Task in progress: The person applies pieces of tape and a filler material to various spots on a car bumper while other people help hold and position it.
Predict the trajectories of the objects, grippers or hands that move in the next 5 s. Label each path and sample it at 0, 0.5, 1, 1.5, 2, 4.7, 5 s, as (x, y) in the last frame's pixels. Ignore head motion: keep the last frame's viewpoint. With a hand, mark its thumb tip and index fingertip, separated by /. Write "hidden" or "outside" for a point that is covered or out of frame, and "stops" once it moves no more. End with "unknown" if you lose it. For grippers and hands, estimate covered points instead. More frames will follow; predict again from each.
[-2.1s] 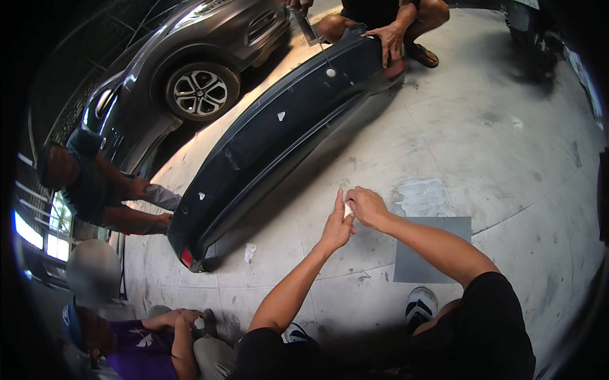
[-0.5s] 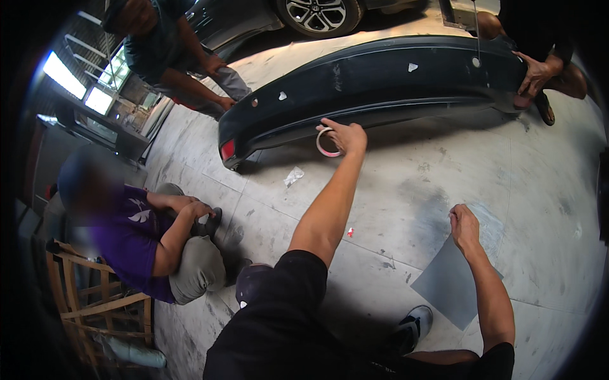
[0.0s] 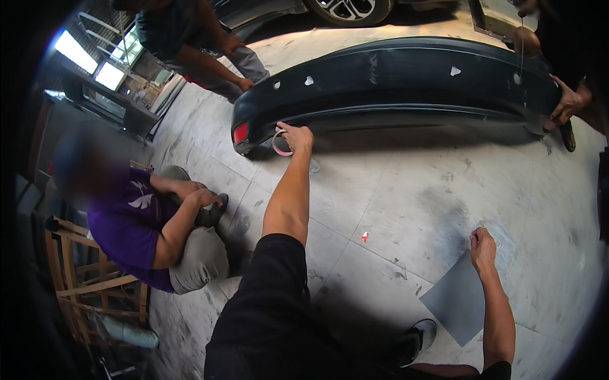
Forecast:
dark car bumper: (404, 84) (404, 84) (404, 84) (404, 84) (411, 97) (397, 117) (419, 123)
roll of masking tape: (284, 142) (300, 144) (253, 164) (253, 152) (261, 129) (227, 135) (247, 137)
left hand: (301, 129)/(279, 125) (322, 135)/(295, 123) (265, 150)/(251, 147) (269, 140)/(254, 133) (278, 116)/(264, 111) (249, 117)/(237, 120) (250, 113)/(242, 131)
right hand: (474, 237)/(475, 236) (442, 217)/(443, 215) (445, 224)/(447, 223) (441, 223)/(443, 221) (452, 206)/(454, 205) (466, 120)/(464, 124) (461, 139)/(459, 141)

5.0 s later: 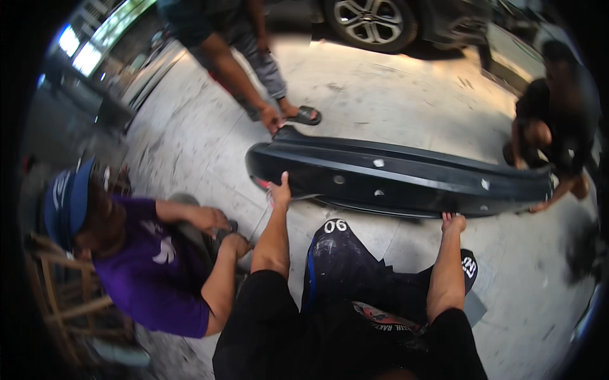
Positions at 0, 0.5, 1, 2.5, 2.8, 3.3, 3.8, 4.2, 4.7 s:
dark car bumper: (419, 182) (410, 176) (405, 172) (426, 141) (447, 125) (420, 113) (405, 120) (405, 120) (400, 128)
roll of masking tape: (271, 197) (264, 205) (283, 191) hidden hidden hidden hidden hidden hidden
left hand: (277, 174)/(261, 186) (279, 189)/(264, 184) (292, 168)/(277, 173) (275, 158)/(286, 149) (348, 180)/(366, 167) (373, 206)/(384, 195) (256, 145)/(276, 130) (248, 147)/(271, 126) (240, 148)/(265, 129)
right hand: (454, 211)/(451, 208) (463, 203)/(456, 204) (459, 199)/(454, 198) (406, 88)/(412, 93) (427, 69)/(433, 75) (264, 122)/(260, 115) (268, 133)/(269, 124) (260, 139)/(256, 129) (259, 129)/(253, 118)

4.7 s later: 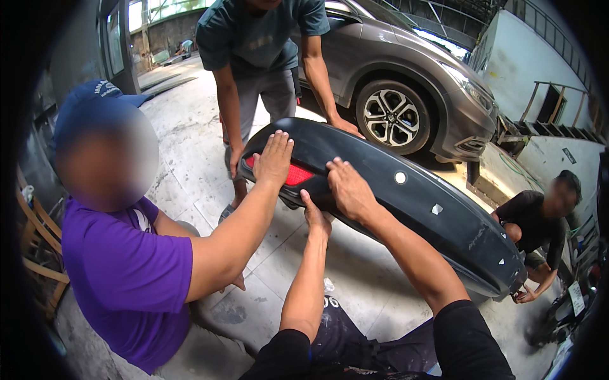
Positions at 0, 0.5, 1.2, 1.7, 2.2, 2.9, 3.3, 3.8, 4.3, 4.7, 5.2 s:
dark car bumper: (433, 220) (427, 215) (426, 249) (444, 252) (460, 236) (441, 215) (440, 206) (438, 213) (443, 210) (435, 211) (438, 210)
roll of masking tape: hidden hidden hidden hidden hidden (318, 206) (314, 198) (317, 191) (337, 204) (330, 198) (315, 195)
crumpled white tape wad: hidden hidden hidden hidden hidden hidden hidden (420, 309) (425, 301) (435, 293) (442, 300)
left hand: (300, 191)/(319, 185) (302, 189)/(318, 186) (291, 201)/(306, 195) (312, 168)/(333, 162) (341, 155)/(371, 165) (308, 166)/(313, 181) (299, 157)/(305, 170) (301, 155)/(309, 165) (316, 170)/(311, 183) (311, 163)/(321, 171) (305, 158)/(306, 179)
right hand: (335, 182)/(333, 171) (332, 181)/(332, 171) (333, 195)/(337, 181) (401, 279)/(407, 267) (394, 263)/(396, 250) (397, 313)/(397, 313) (405, 315)/(406, 315) (421, 306)/(421, 301) (427, 300)/(425, 301) (436, 290)/(433, 291) (445, 299)/(441, 299)

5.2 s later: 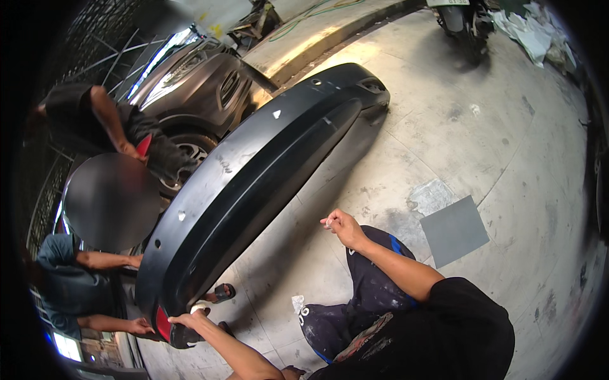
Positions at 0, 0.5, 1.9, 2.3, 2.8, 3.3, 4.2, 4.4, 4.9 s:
dark car bumper: (247, 180) (228, 176) (230, 179) (219, 182) (222, 179) (228, 180) (222, 194) (221, 189) (215, 191)
roll of masking tape: (199, 310) (190, 317) (183, 309) (183, 315) (182, 317) (186, 309) stops
crumpled white tape wad: (329, 223) (320, 223) (290, 160) (305, 128) (309, 113) hidden hidden hidden hidden
left hand: (166, 317)/(188, 309) (159, 326)/(177, 316) (153, 320)/(166, 307) (151, 323)/(163, 311) (148, 319)/(161, 307) (154, 311)/(167, 299) (155, 307)/(166, 298) stops
right hand: (329, 219)/(328, 222) (321, 219)/(320, 222) (289, 160)/(289, 157) (306, 127)/(309, 112) (310, 112)/(310, 104) (311, 120)/(312, 106) (236, 242)/(238, 239) (269, 184)/(269, 184) (229, 223)/(227, 221)

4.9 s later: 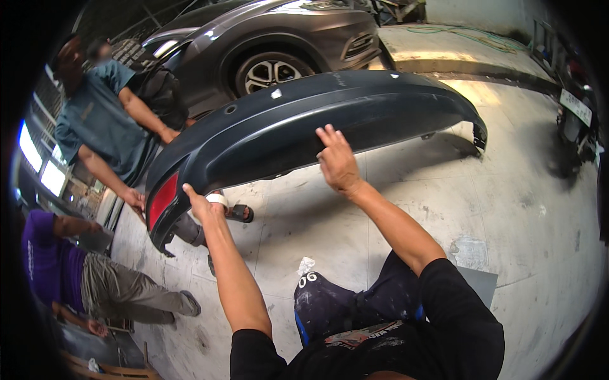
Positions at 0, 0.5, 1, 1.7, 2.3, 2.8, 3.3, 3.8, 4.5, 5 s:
dark car bumper: (324, 119) (313, 123) (315, 102) (303, 95) (322, 93) (317, 103) (310, 131) (332, 131) (369, 108) (329, 130)
roll of masking tape: (217, 200) (225, 196) (212, 199) (223, 195) (232, 192) (222, 200) (226, 201) (227, 203) (224, 203) (247, 249)
crumpled white tape wad: hidden hidden hidden hidden hidden hidden (372, 179) (434, 218) hidden hidden
left hand: (183, 183)/(198, 179) (191, 182)/(207, 182) (201, 179)/(222, 177) (207, 170)/(230, 172) (224, 162)/(227, 174) (210, 182)/(230, 183) (200, 193)/(212, 189) (197, 191)/(208, 190) (202, 187)/(216, 185) (242, 232)/(241, 230)
right hand: (327, 154)/(327, 151) (277, 163)/(278, 162) (223, 176)/(208, 170) (175, 229)/(175, 222) (196, 203)/(191, 202) (273, 162)/(275, 161) (367, 178)/(368, 177) (432, 215)/(431, 215) (465, 291)/(465, 290) (476, 284)/(476, 278)

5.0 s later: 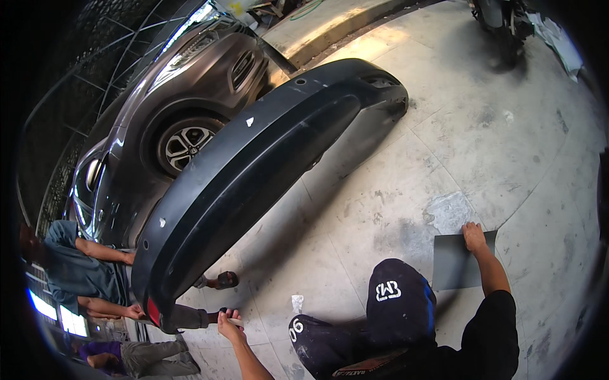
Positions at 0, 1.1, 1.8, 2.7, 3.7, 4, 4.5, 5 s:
dark car bumper: (233, 171) (233, 171) (233, 171) (233, 171) (278, 255) (288, 284) stops
roll of masking tape: (234, 323) outside hidden outside outside outside outside outside
gray sandpaper sheet: (463, 260) outside outside outside outside outside outside outside
left hand: (222, 313)/(222, 310) outside unknown
right hand: (468, 238)/(464, 232) outside outside (208, 369)/(213, 368) (253, 286)/(271, 275) (251, 350)/(261, 337) (199, 362)/(202, 363) (198, 366)/(200, 365)

